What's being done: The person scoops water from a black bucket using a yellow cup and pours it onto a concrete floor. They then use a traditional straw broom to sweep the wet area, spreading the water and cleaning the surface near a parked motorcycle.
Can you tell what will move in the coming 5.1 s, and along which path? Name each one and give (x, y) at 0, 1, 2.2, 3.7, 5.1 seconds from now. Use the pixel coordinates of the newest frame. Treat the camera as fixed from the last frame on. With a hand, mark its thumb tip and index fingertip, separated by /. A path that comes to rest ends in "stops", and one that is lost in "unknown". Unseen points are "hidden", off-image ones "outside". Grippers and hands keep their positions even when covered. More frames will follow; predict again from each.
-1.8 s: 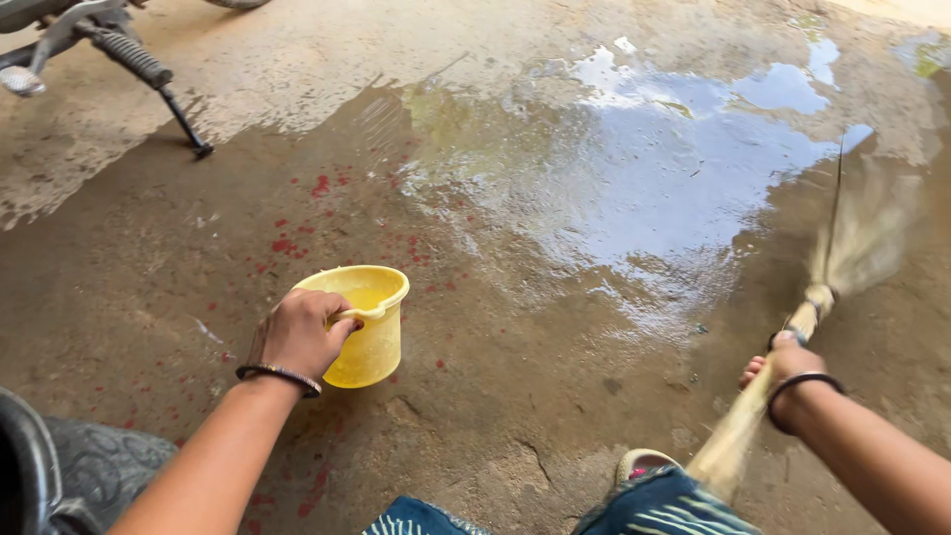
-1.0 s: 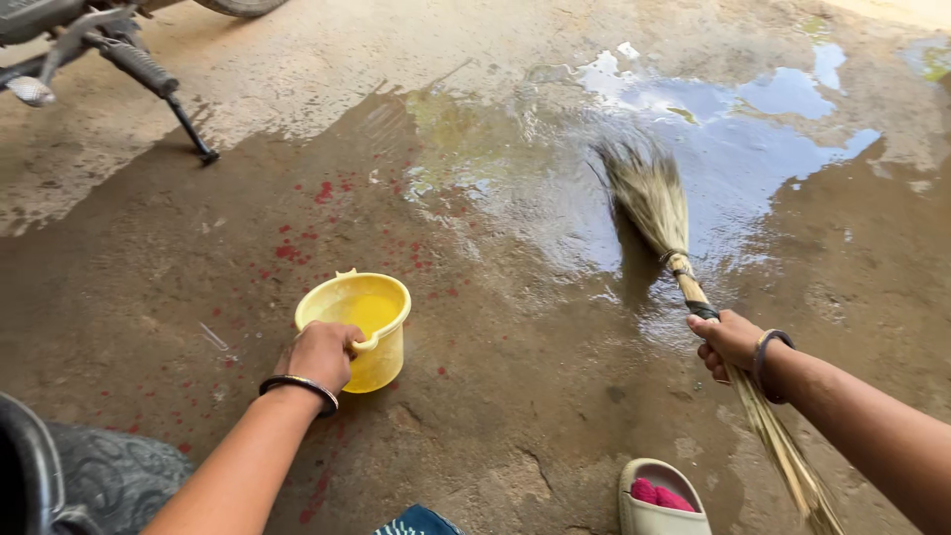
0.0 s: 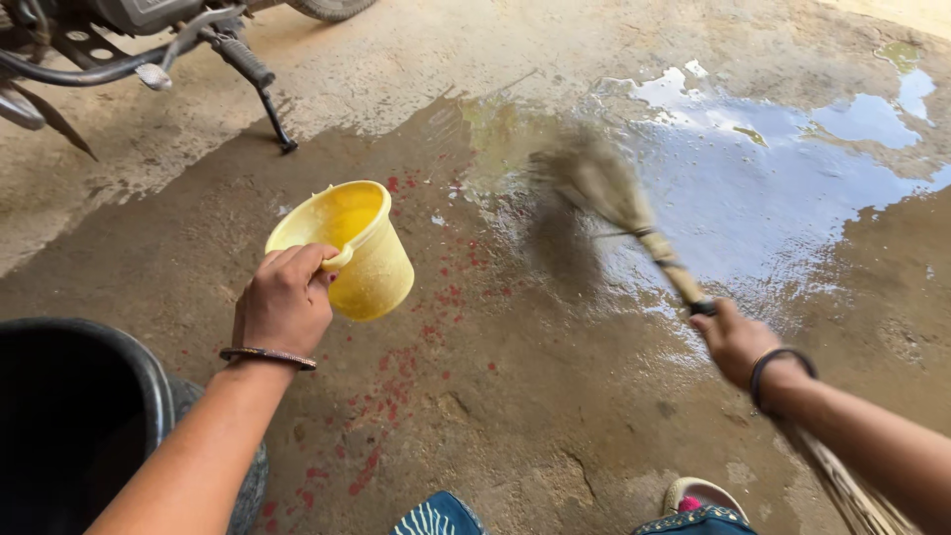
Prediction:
yellow plastic cup: (351, 251) (257, 317) (271, 300) (26, 533) outside
straw broom: (658, 250) (450, 299) (419, 250) (300, 231) (304, 225)
left hand: (322, 273)/(333, 255) (216, 337)/(227, 318) (228, 344)/(240, 321) (25, 466)/outside outside
right hand: (698, 320)/(710, 322) (538, 315)/(543, 305) (501, 253)/(502, 246) (367, 256)/(373, 252) (373, 252)/(379, 247)

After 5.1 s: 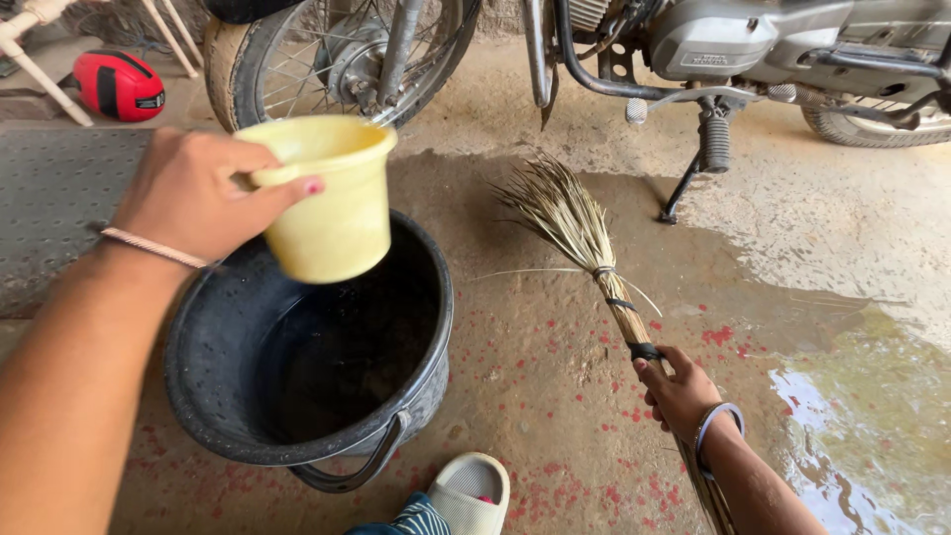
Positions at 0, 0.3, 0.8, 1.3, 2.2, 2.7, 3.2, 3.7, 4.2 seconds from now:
yellow plastic cup: (324, 199) (437, 174) (517, 207) (500, 176) (457, 209) (462, 212) (461, 217) (467, 219) (551, 233)
straw broom: (611, 285) (621, 284) (606, 301) (603, 294) (526, 276) (613, 224) (605, 244) (641, 290) (870, 354)
left hand: (314, 191)/(289, 175) (435, 174)/(410, 165) (542, 188)/(534, 173) (499, 168)/(492, 163) (458, 202)/(449, 203) (464, 207)/(455, 202) (462, 208)/(453, 202) (470, 212)/(464, 202) (557, 228)/(552, 217)
right hand: (637, 363)/(644, 359) (642, 366)/(651, 357) (648, 390)/(652, 380) (637, 389)/(642, 376) (562, 321)/(561, 315) (597, 252)/(595, 260) (597, 273)/(596, 286) (676, 359)/(677, 369) (838, 433)/(833, 442)

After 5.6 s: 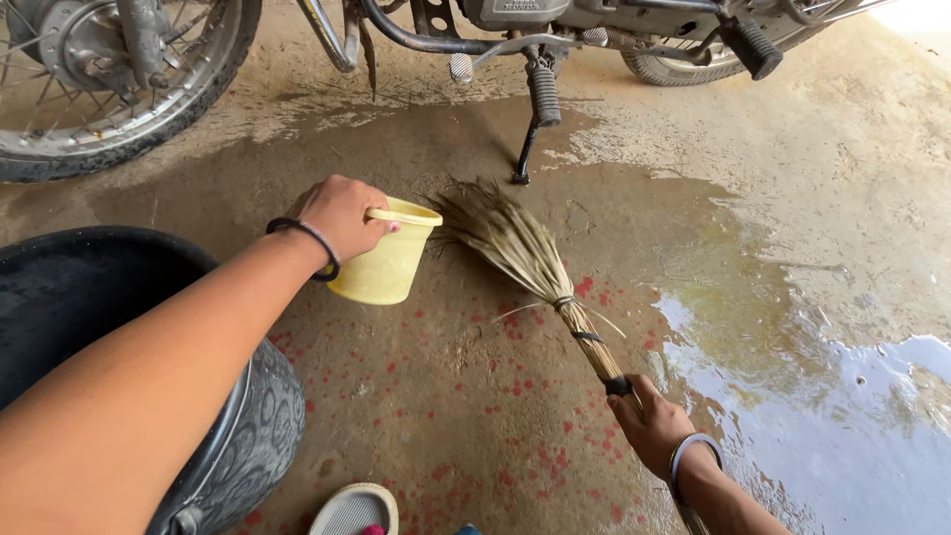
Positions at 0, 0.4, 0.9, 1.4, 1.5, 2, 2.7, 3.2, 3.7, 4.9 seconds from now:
yellow plastic cup: (382, 253) (444, 201) (453, 166) (264, 218) (251, 225) (260, 232) (266, 229) (272, 240) (303, 258) (317, 261)
straw broom: (568, 309) (567, 307) (532, 314) (456, 300) (442, 315) (369, 278) (454, 190) (468, 239) (646, 275) (613, 203)
left hand: (395, 225)/(388, 215) (463, 168)/(456, 160) (456, 134)/(446, 130) (252, 196)/(245, 180) (229, 205)/(220, 189) (240, 224)/(234, 217) (250, 221)/(241, 218) (256, 226)/(249, 218) (289, 236)/(282, 222) (309, 245)/(304, 239)
right hand: (614, 400)/(624, 385) (610, 408)/(620, 394) (590, 409)/(599, 390) (513, 386)/(522, 367) (501, 384)/(510, 368) (400, 335)/(411, 328) (445, 212)/(447, 221) (501, 283)/(507, 294) (649, 348)/(653, 355) (611, 250)/(617, 254)

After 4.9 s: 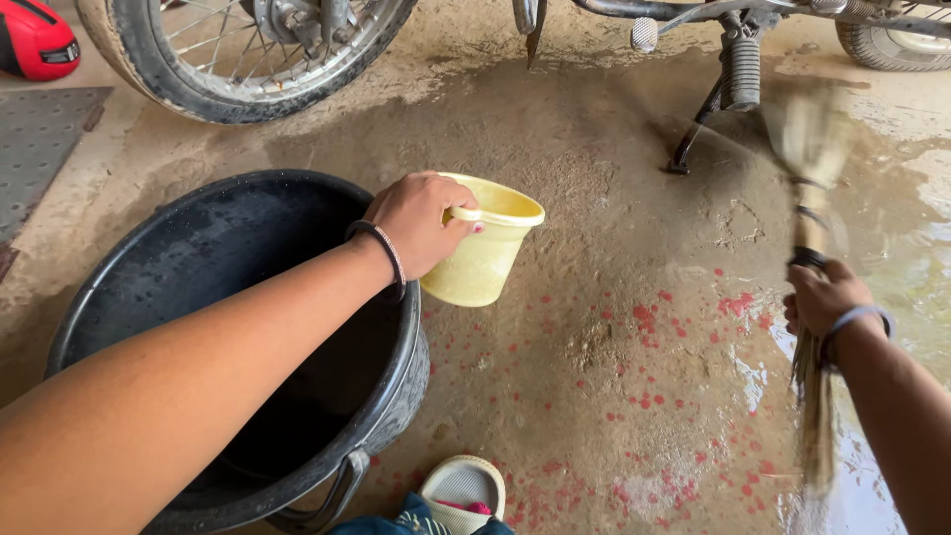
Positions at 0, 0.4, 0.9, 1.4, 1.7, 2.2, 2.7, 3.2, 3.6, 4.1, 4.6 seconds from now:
yellow plastic cup: (480, 241) (475, 248) (475, 248) (475, 248) (479, 247) (472, 251) (565, 272) (690, 351) (709, 365) (755, 382) (813, 340)
straw broom: (810, 220) (800, 208) (865, 237) (800, 248) (929, 296) (869, 337) (838, 404) outside (870, 489) outside outside
left hand: (477, 223)/(470, 215) (476, 230)/(468, 221) (477, 230)/(468, 219) (475, 226)/(468, 217) (478, 226)/(471, 215) (473, 229)/(466, 216) (565, 255)/(561, 233) (692, 330)/(684, 320) (712, 352)/(702, 338) (814, 362)/(810, 348) (776, 321)/(785, 302)
right hand: (795, 276)/(798, 282) (769, 238)/(769, 247) (823, 261)/(823, 269) (799, 304)/(801, 306) (867, 316)/(864, 328) (892, 436)/(885, 442) outside outside outside outside outside

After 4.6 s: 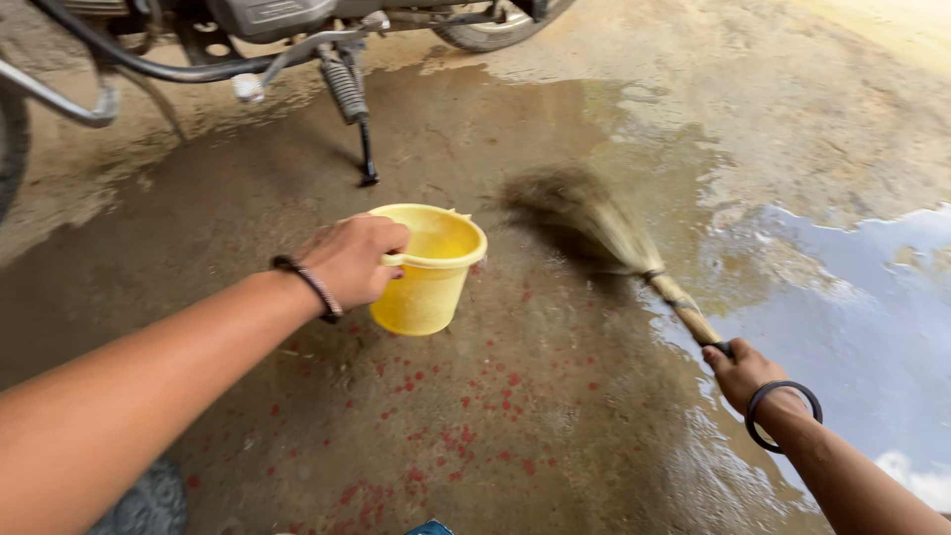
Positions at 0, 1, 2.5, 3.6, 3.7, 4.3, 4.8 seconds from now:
yellow plastic cup: (425, 269) (178, 386) (180, 376) (162, 416) (163, 409) (187, 390) (306, 445)
straw broom: (661, 284) (674, 251) (582, 245) (414, 449) (477, 414) (538, 507) (643, 513)
left hand: (396, 270)/(388, 254) (121, 397)/(110, 380) (132, 396)/(133, 379) (135, 410)/(136, 398) (138, 407)/(137, 395) (150, 385)/(148, 372) (277, 440)/(268, 437)
right hand: (703, 347)/(718, 358) (680, 309)/(700, 329) (548, 272)/(544, 294) (495, 512)/(520, 504) (545, 486)/(568, 478) outside outside

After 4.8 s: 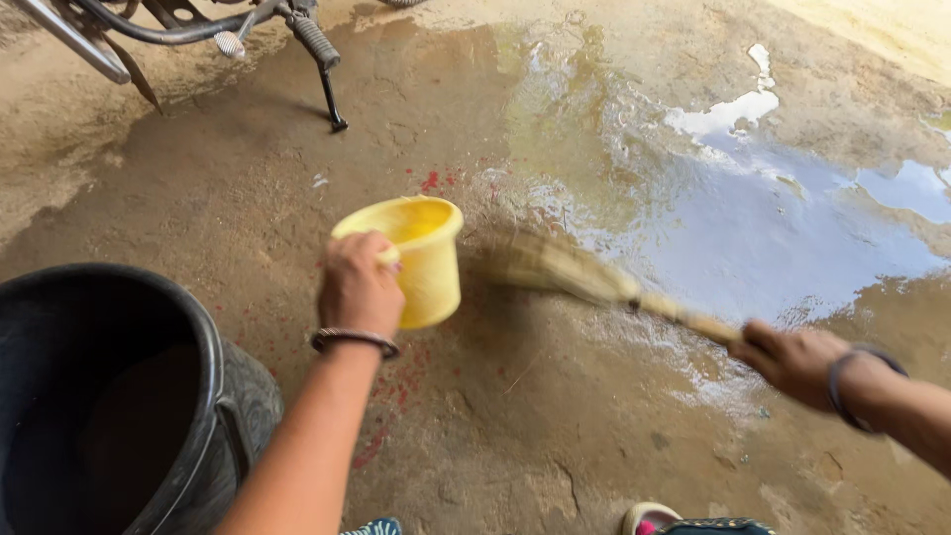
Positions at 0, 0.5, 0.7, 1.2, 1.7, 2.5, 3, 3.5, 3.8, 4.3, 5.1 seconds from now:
yellow plastic cup: (413, 262) (504, 279) (531, 266) (572, 294) (575, 304) (691, 241) (576, 240) (508, 262) (477, 271) (403, 287) (287, 321)
straw broom: (639, 300) (754, 275) (695, 327) (817, 326) (747, 314) (919, 409) (724, 298) (730, 273) (667, 283) (695, 242) (572, 239)
left hand: (390, 264)/(387, 258) (484, 263)/(485, 260) (515, 254)/(515, 251) (553, 276)/(554, 272) (566, 278)/(569, 275) (679, 232)/(688, 236) (555, 236)/(567, 228) (485, 259)/(495, 250) (450, 259)/(461, 252) (371, 280)/(385, 270) (250, 311)/(257, 302)
right hand: (736, 355)/(753, 359) (803, 334)/(825, 343) (784, 403)/(795, 406) (883, 397)/(905, 414) (819, 365)/(841, 379) (882, 425)/(863, 439) (757, 378)/(769, 391) (783, 328)/(802, 339) (731, 353)/(746, 359) (740, 283)/(764, 290) (624, 281)/(641, 281)

